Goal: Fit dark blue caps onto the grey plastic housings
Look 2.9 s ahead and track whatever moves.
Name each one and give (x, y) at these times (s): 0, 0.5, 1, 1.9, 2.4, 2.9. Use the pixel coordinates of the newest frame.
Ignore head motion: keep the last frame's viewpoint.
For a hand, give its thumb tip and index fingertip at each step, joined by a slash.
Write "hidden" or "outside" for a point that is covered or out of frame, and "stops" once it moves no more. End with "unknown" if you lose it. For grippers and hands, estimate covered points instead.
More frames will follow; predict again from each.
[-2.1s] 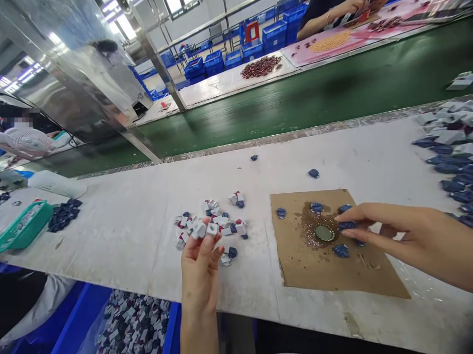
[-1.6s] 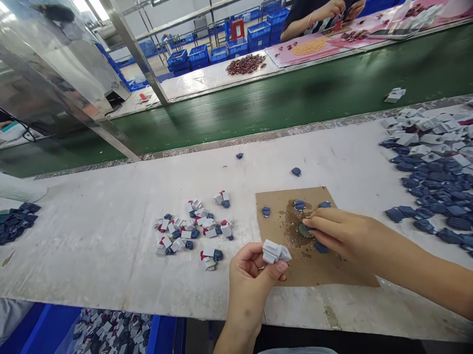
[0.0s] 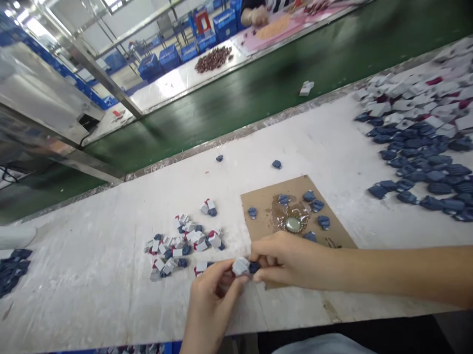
grey plastic housing: (241, 266) hidden hidden hidden (214, 264) (214, 264)
dark blue cap: (253, 266) hidden hidden hidden (223, 263) (223, 263)
grey plastic housing: (306, 88) (306, 88) (303, 82) (216, 284) (244, 271) (261, 273)
dark blue cap: hidden hidden hidden hidden (293, 223) (290, 258)
left hand: (250, 271)/(248, 265) (244, 109)/(239, 111) (297, 90)/(288, 91) (230, 280)/(228, 272) (258, 270)/(254, 268) (279, 276)/(266, 272)

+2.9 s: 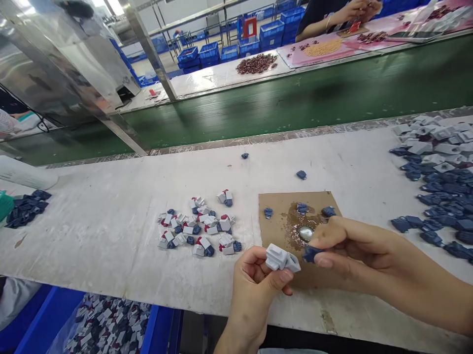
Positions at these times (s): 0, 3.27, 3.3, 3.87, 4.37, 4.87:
grey plastic housing: hidden (369, 96) (369, 95) (336, 149) (252, 227) (260, 230)
left hand: (299, 265)/(280, 263) (361, 105)/(356, 96) (362, 106)/(357, 97) (340, 136)/(325, 148) (248, 222)/(246, 213) (267, 234)/(259, 221)
right hand: (309, 251)/(314, 260) (430, 128)/(430, 128) (426, 133)/(426, 133) (359, 150)/(359, 141) (342, 183)/(333, 190) (316, 228)/(300, 224)

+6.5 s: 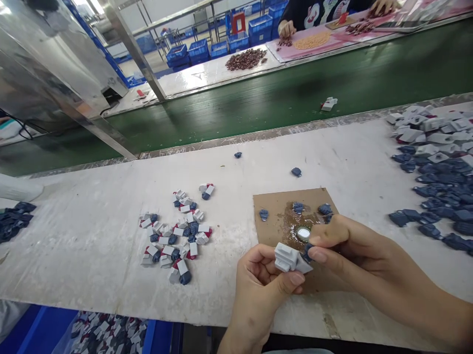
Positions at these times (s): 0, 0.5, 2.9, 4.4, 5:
grey plastic housing: (291, 259) (277, 253) hidden hidden hidden
dark blue cap: (308, 252) (290, 253) hidden hidden hidden
grey plastic housing: (329, 103) (329, 103) (329, 103) hidden (294, 277)
dark blue cap: hidden hidden hidden (393, 215) (331, 244)
left hand: (312, 270)/(290, 264) (295, 263)/(282, 261) (81, 293)/(69, 281) unknown
right hand: (309, 246)/(318, 260) (289, 244)/(306, 265) unknown

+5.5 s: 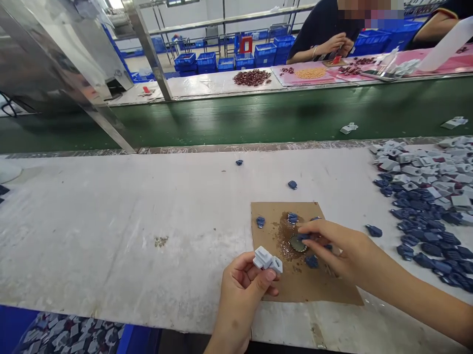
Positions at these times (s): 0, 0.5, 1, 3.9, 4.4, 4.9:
grey plastic housing: (268, 261) (267, 264) (275, 277) (151, 233) stops
dark blue cap: (304, 236) (297, 243) (294, 270) (161, 229) stops
grey plastic housing: (349, 128) (349, 128) (349, 128) (236, 243) (255, 255) (272, 264)
left hand: (282, 263)/(272, 259) (284, 267)/(269, 262) (294, 282)/(276, 277) (241, 250)/(235, 241) (265, 260)/(253, 245) (284, 271)/(269, 257)
right hand: (306, 237)/(296, 235) (304, 245)/(299, 252) (297, 269)/(300, 282) unknown

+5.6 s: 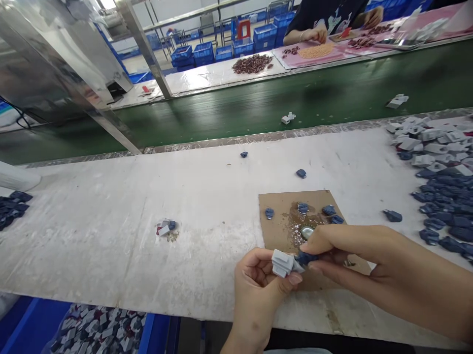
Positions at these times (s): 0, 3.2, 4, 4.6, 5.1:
grey plastic housing: (288, 118) (307, 227) (275, 243) (274, 246) (279, 254)
dark blue cap: hidden (371, 207) (345, 225) (309, 248) (299, 256)
left hand: (309, 271)/(288, 264) (264, 223)/(272, 228) (254, 243)/(267, 237) (291, 258)/(276, 248) (306, 276)/(283, 255)
right hand: (310, 261)/(315, 278) (378, 209)/(366, 218) (319, 231)/(318, 244) (307, 247)/(318, 257) (300, 254)/(315, 274)

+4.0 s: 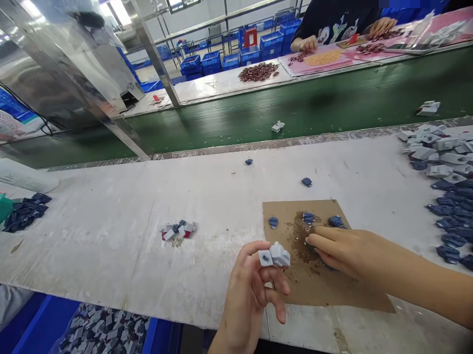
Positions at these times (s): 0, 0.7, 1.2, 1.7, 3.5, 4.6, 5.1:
grey plastic housing: (274, 257) (273, 259) (278, 268) (275, 270) hidden hidden hidden
dark blue cap: (351, 237) (312, 261) (301, 269) (294, 275) hidden hidden hidden
grey plastic housing: (278, 127) (278, 127) (278, 127) (278, 127) (274, 192) (301, 241) (290, 229)
dark blue cap: hidden hidden hidden hidden (456, 228) (382, 237) (397, 238)
left hand: (256, 253)/(269, 247) (293, 271)/(279, 259) (308, 290)/(285, 267) (305, 297)/(288, 273) (262, 194)/(248, 191) (300, 244)/(297, 241) (284, 235)/(282, 234)
right hand: (325, 242)/(324, 256) (310, 261)/(321, 270) (303, 267)/(318, 288) (288, 275)/(315, 297) (462, 231)/(442, 234) (378, 235)/(361, 233) (393, 234)/(389, 239)

